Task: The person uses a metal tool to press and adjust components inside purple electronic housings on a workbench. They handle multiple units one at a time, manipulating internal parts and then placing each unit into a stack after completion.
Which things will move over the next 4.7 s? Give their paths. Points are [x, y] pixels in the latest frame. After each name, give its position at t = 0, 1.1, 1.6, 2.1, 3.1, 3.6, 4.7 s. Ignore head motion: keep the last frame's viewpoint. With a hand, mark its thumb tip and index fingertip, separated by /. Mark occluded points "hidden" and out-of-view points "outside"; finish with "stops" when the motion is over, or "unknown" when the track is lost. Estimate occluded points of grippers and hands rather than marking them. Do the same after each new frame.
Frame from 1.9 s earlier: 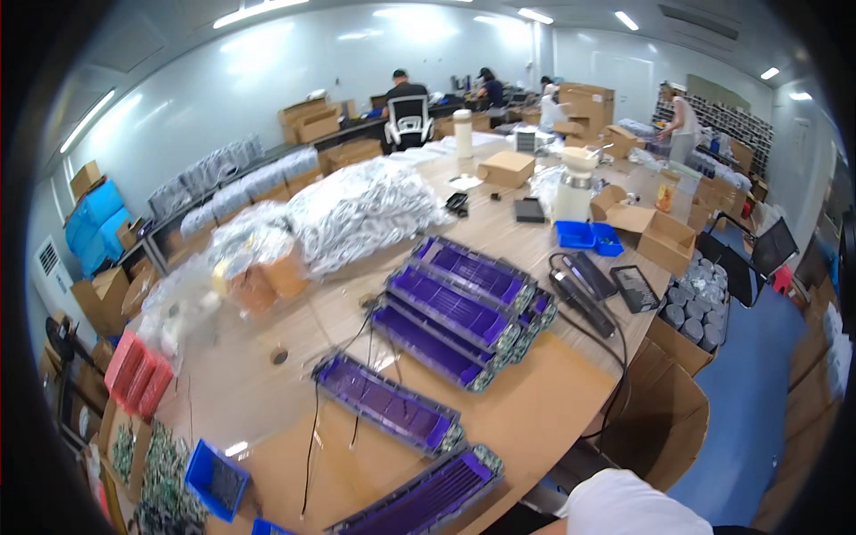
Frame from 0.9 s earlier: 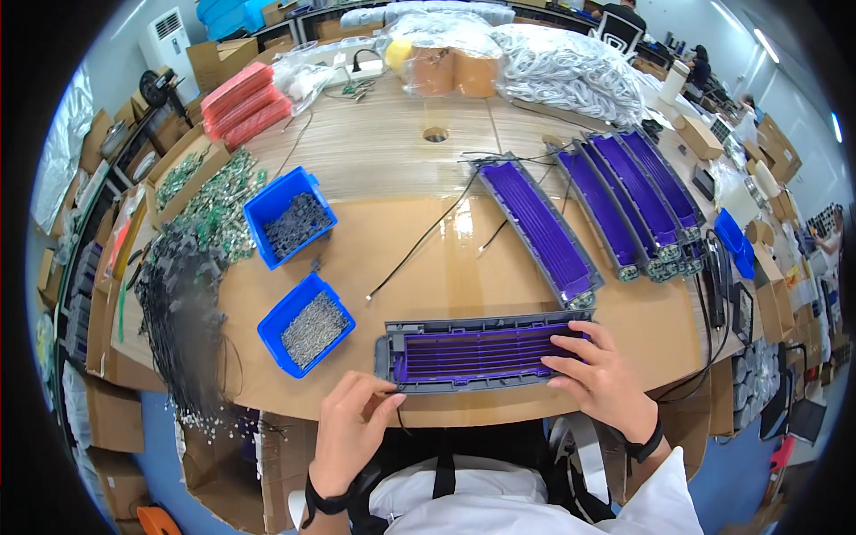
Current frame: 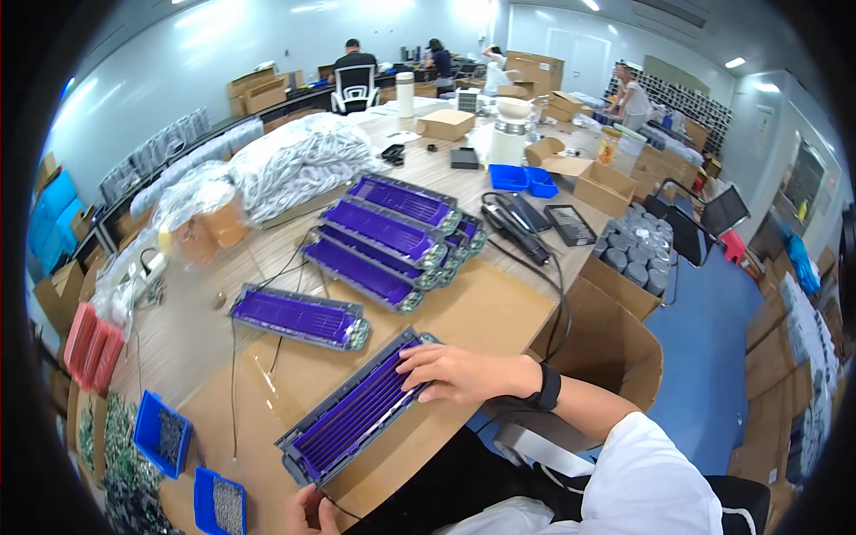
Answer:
purple and gray electronic housing with cable: [364, 409] [364, 414] [366, 411] [368, 410] [370, 413] [376, 414] [384, 426]
metal tweezers: hidden hidden [363, 482] [361, 481] [366, 490] [383, 499] [385, 486]
left hand: [325, 500]/[312, 484] [340, 504]/[330, 506] [364, 497]/[333, 483] [367, 496]/[345, 485] [370, 501]/[351, 486] [370, 503]/[354, 490] [332, 503]/[322, 480]
right hand: [424, 401]/[407, 388] [565, 239]/[567, 237] [375, 499]/[373, 474] [380, 478]/[368, 475] [381, 472]/[368, 472] [382, 476]/[370, 476] [392, 464]/[367, 467]

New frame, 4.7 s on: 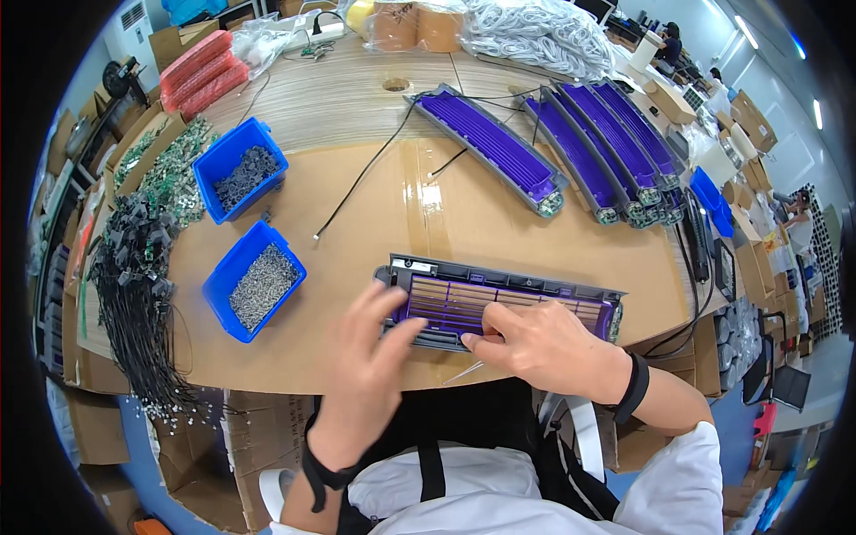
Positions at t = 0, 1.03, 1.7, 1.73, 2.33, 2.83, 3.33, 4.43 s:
purple and gray electronic housing with cable: [500, 308] [493, 302] [459, 290] [458, 287] [460, 290] [468, 291] [445, 277] [435, 265]
metal tweezers: [471, 369] [522, 354] [514, 355] [511, 354] [521, 354] [548, 366] [561, 318] [533, 332]
left hand: [396, 352]/[418, 322] [467, 357]/[491, 331] [413, 326]/[435, 309] [410, 323]/[432, 308] [482, 354]/[497, 342] [477, 355]/[516, 345] [491, 356]/[509, 338] [506, 368]/[510, 356]
right hand: [496, 352]/[470, 338] [545, 343]/[526, 330] [540, 345]/[520, 335] [538, 345]/[519, 335] [547, 347]/[539, 338] [570, 359]/[549, 350] [553, 341]/[550, 339] [525, 344]/[519, 329]

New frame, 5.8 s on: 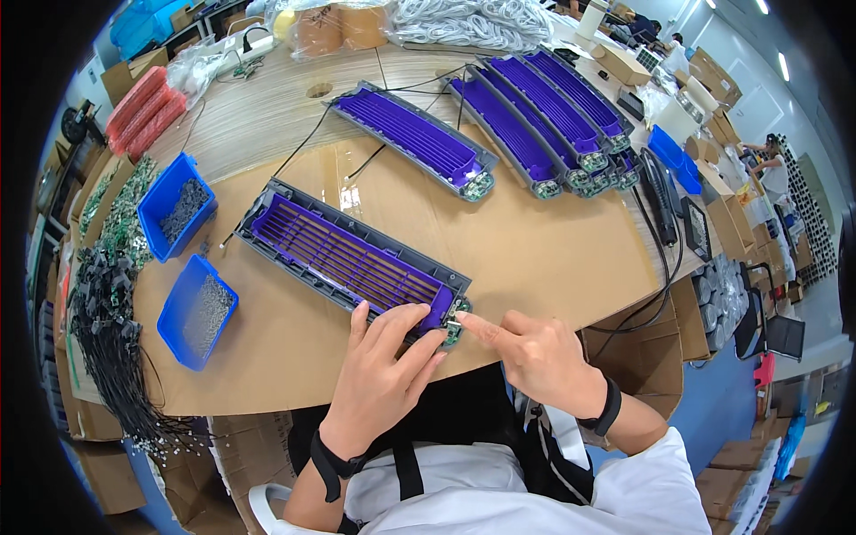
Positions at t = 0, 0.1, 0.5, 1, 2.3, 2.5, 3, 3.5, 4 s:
metal tweezers: hidden hidden hidden hidden [504, 325] [496, 321] [476, 298] [483, 273] [475, 277]
left hand: [436, 356]/[438, 337] [435, 357]/[437, 338] [434, 363]/[438, 341] [434, 361]/[438, 336] [434, 351]/[421, 332] stops
right hand: [509, 345]/[463, 313] [507, 347]/[460, 314] [503, 364]/[460, 323] [498, 359]/[457, 311] [457, 341]/[453, 326] [451, 338]/[448, 328] [442, 327]/[440, 321] [440, 316]/[440, 311] [437, 316]/[437, 310]

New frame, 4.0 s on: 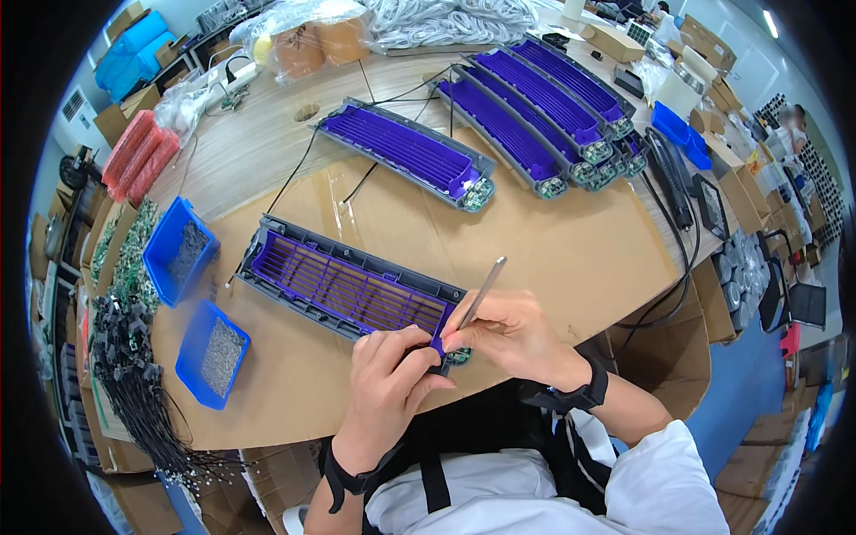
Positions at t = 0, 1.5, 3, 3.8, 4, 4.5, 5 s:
purple and gray electronic housing with cable: [354, 288] [350, 298] [262, 198] [269, 169] stops
purple and gray electronic housing with cable: [407, 152] [407, 152] [407, 152] [415, 135] [424, 70] [437, 231] [449, 291]
metal tweezers: [481, 294] [438, 334] [291, 185] [345, 121] [365, 53] [434, 311] [388, 377]
left hand: [454, 382]/[432, 358] [453, 378]/[428, 352] [261, 395]/[212, 358] [258, 388]/[207, 356] [249, 382]/[204, 355] [243, 371]/[194, 344] [360, 387]/[308, 328]
right hand: [445, 339]/[446, 332] [449, 343]/[460, 338] [308, 200]/[323, 189] [370, 124]/[369, 120] [378, 62]/[384, 48] [455, 269]/[445, 259] [417, 361]/[409, 349]

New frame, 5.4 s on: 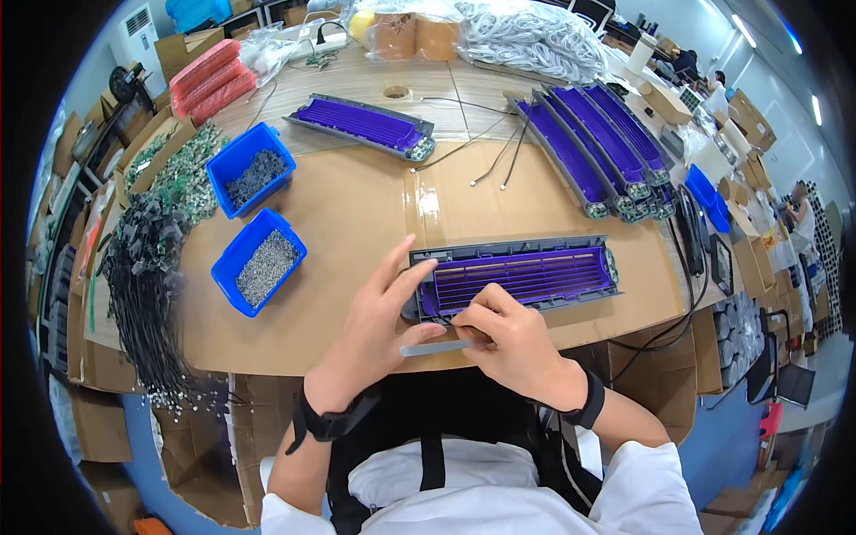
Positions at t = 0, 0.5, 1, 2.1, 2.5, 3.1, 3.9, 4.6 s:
purple and gray electronic housing with cable: [511, 278] [514, 282] [511, 289] [510, 292] [506, 307] [478, 290] [468, 282] [460, 274]
metal tweezers: [440, 348] [444, 330] [442, 326] [486, 356] [498, 369] [479, 347] [496, 353] [514, 353]
left hand: [437, 330]/[432, 264] [442, 348]/[436, 315] [444, 355]/[436, 329] [437, 356]/[447, 339] [423, 361]/[437, 346] [434, 336]/[449, 322] [422, 327]/[439, 309] [458, 333]/[484, 317]
right hand: [468, 334]/[465, 326] [477, 332]/[462, 323] [477, 334]/[463, 328] [511, 332]/[486, 326] [524, 340]/[511, 337] [507, 323]/[479, 314] [529, 335]/[504, 326] [546, 335]/[521, 323]

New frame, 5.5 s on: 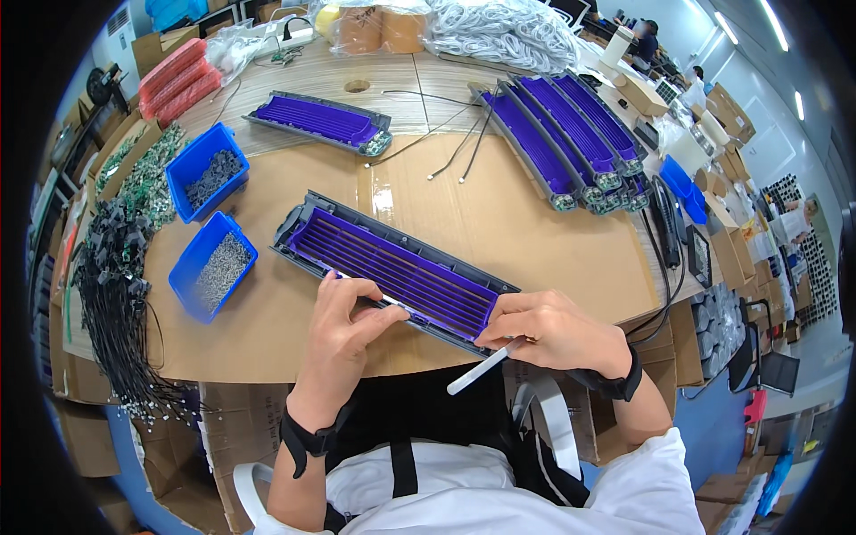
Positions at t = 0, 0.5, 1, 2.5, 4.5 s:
purple and gray electronic housing with cable: [399, 277] [382, 267] [379, 264] [373, 263] [370, 255]
metal tweezers: [483, 366] [502, 304] [469, 322] [469, 324] hidden
left hand: [378, 321]/[401, 311] [437, 349]/[436, 326] [457, 355]/[451, 341] [457, 353]/[451, 336] [435, 349]/[442, 330]
right hand: [505, 349]/[480, 337] [505, 329]/[504, 330] [482, 346]/[490, 346] [489, 323]/[478, 312] [501, 348]/[463, 310]

